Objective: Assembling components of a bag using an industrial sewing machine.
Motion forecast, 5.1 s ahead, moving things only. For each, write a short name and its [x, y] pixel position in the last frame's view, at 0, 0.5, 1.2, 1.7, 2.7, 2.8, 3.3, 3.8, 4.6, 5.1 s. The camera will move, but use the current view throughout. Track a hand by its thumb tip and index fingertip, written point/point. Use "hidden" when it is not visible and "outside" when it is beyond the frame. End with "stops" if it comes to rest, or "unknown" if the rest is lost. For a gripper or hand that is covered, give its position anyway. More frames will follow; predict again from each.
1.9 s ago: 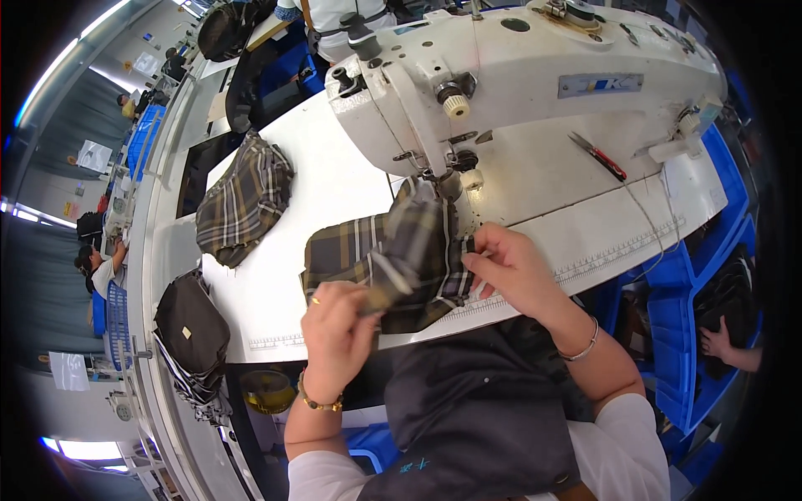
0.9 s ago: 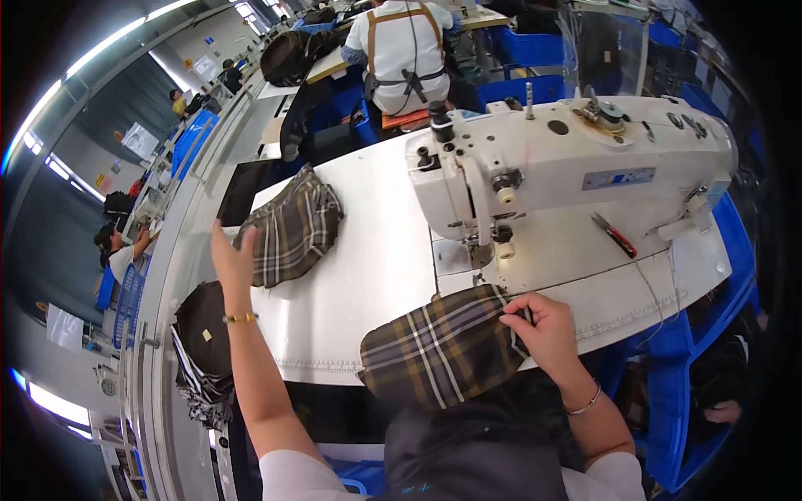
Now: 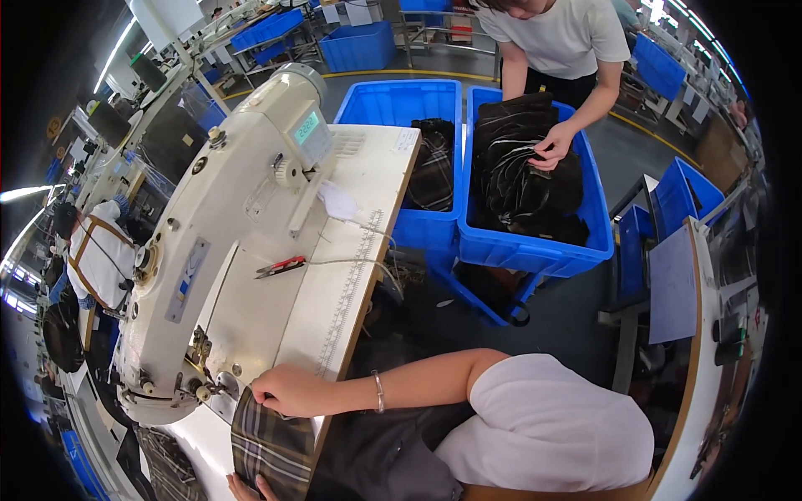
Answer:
left hand: [259, 474]/[234, 475] [245, 483]/[224, 487] outside outside outside/[390, 495] [401, 483]/[373, 462] [330, 427]/[305, 434] [348, 438]/[316, 454] [369, 454]/[323, 471] [348, 468]/[353, 465]

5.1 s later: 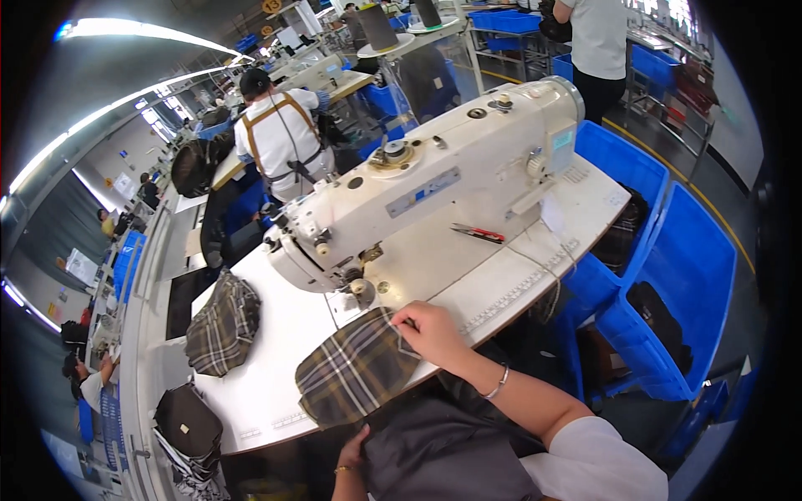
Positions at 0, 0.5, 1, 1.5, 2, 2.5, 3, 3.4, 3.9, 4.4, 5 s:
plaid fabric bag piece: [356, 367] [355, 371] [356, 371] [361, 368] [374, 360] [370, 352] [336, 370] [336, 371] [332, 379] [306, 392] [335, 391]
dark fabric panel with sticker: [189, 420] [189, 420] [189, 420] [189, 420] [189, 420] [189, 420] [189, 418] [187, 414] [183, 462] [370, 406] [357, 418]
left hand: [371, 426]/[374, 426] [398, 419]/[369, 407] [408, 442]/[399, 436] unknown
right hand: [399, 326]/[396, 321] [401, 329]/[397, 324] [403, 327]/[401, 323] [414, 314]/[411, 311] [422, 310]/[419, 307] [421, 307]/[415, 302] [388, 333]/[380, 319] [388, 334]/[379, 320] [380, 339]/[372, 337] [373, 376]/[378, 364] [389, 414]/[390, 403]

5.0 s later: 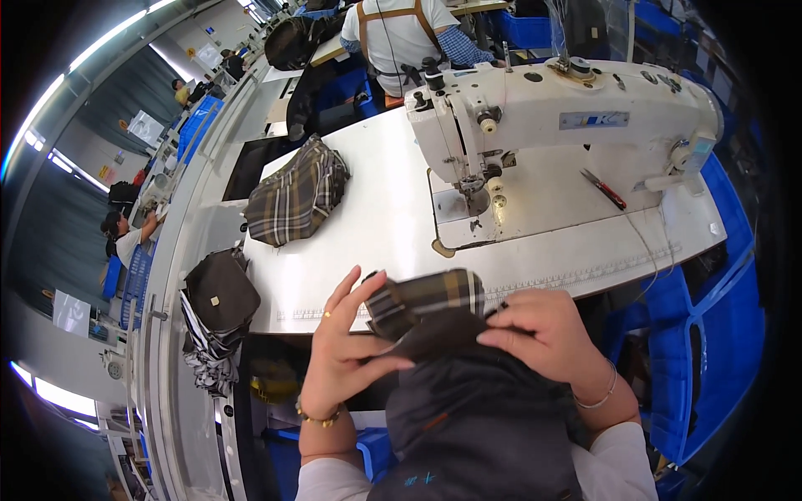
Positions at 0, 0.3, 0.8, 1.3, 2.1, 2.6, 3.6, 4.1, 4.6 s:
plaid fabric bag piece: [424, 298] [450, 389] [436, 341] [477, 338] [463, 337] [486, 340] [475, 328] [485, 328] [479, 325]
dark fabric panel with sticker: [445, 338] [440, 435] [460, 365] [471, 356] [478, 363] [481, 365] [483, 358] stops
left hand: [410, 368]/[393, 347] [422, 450]/[427, 417] [461, 388]/[459, 363] [477, 365]/[473, 352] [474, 354]/[447, 363] [482, 357]/[477, 349] [463, 343]/[458, 337] [463, 342]/[452, 338] [454, 331]/[447, 326]
right hand: [482, 344]/[485, 332] [493, 443]/[492, 429] [506, 370]/[509, 359] [513, 351]/[515, 340] [505, 352]/[524, 347] [500, 352]/[514, 346] [500, 343]/[501, 332] [507, 339]/[515, 328] [504, 332]/[511, 324]

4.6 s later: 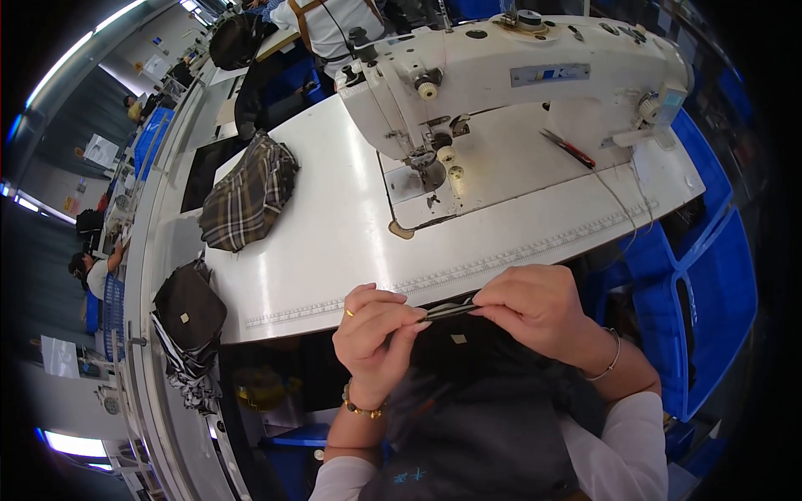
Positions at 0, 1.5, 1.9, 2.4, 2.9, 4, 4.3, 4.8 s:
plaid fabric bag piece: [449, 307] [390, 252] [393, 238] [403, 226] hidden hidden hidden hidden
dark fabric panel with sticker: [454, 341] [354, 219] [356, 221] [345, 208] [343, 210] [343, 219] stops
left hand: [423, 316]/[415, 312] [404, 177]/[414, 160] [385, 194]/[389, 166] [389, 213]/[409, 196] [413, 203]/[406, 195] [409, 218]/[426, 195] stops
right hand: [477, 312]/[483, 303] [456, 215]/[433, 198] [458, 215]/[432, 193] [449, 232]/[424, 206] [451, 230]/[428, 205] [447, 237]/[437, 221] [449, 235]/[440, 219] [447, 240]/[435, 224]

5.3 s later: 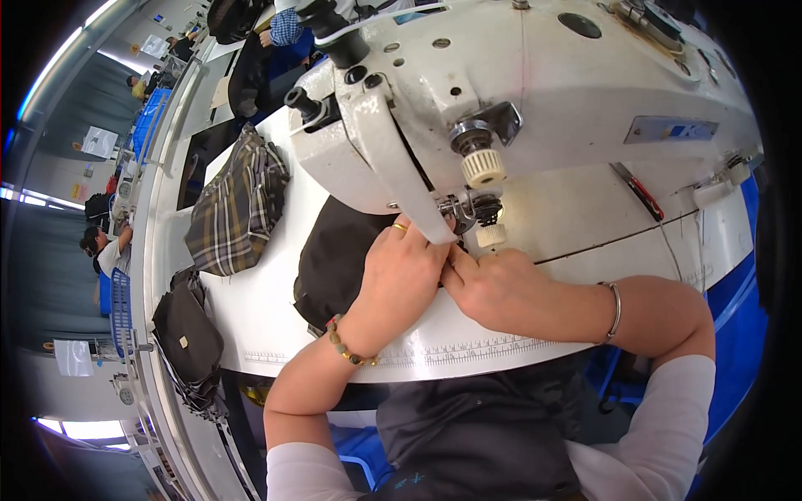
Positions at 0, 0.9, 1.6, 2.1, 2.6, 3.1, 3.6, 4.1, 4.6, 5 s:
dark fabric panel with sticker: [348, 261] [389, 280] [395, 279] [391, 256] [395, 262] [389, 250] [399, 244] [396, 247] [354, 233] [350, 225]
left hand: [438, 258]/[444, 238] [423, 325]/[441, 252] [436, 324]/[454, 262] [439, 303]/[450, 240] [438, 342]/[458, 282] [430, 307]/[458, 250] [428, 299]/[451, 271] [433, 303]/[459, 276] [428, 251]/[446, 236] [420, 240]/[428, 223]
right hand: [469, 288]/[457, 267] [472, 329]/[464, 301] [478, 330]/[465, 299] [477, 304]/[472, 279] [475, 343]/[465, 310] [472, 318]/[467, 291] [469, 312]/[465, 288] [470, 338]/[464, 311] [473, 285]/[464, 260] [471, 291]/[467, 273]

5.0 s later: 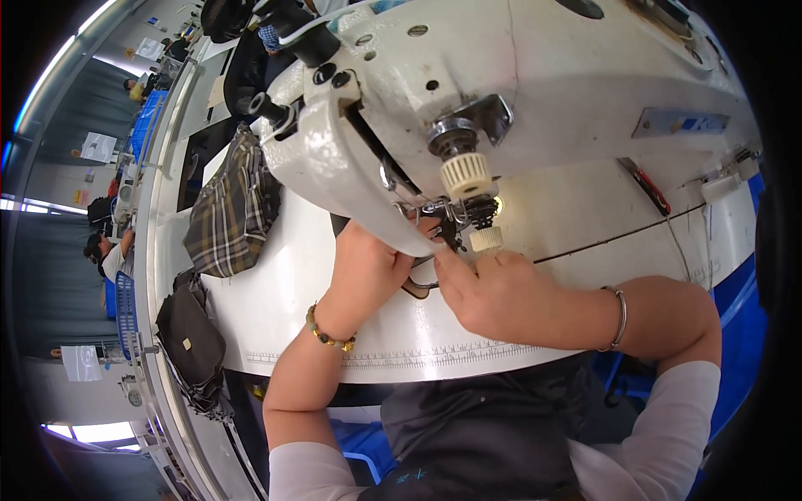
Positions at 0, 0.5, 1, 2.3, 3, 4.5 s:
dark fabric panel with sticker: [343, 225] [345, 226] [341, 232] [341, 210] [339, 205] [346, 225]
left hand: [416, 237]/[424, 221] [423, 254]/[439, 236] [421, 260]/[435, 240] [418, 237]/[433, 218] [419, 237]/[436, 219] [431, 261]/[446, 225]
right hand: [470, 289]/[466, 271] [465, 296]/[446, 269] [461, 296]/[448, 270] [472, 279]/[448, 246] [461, 272]/[451, 231] [470, 281]/[471, 272]

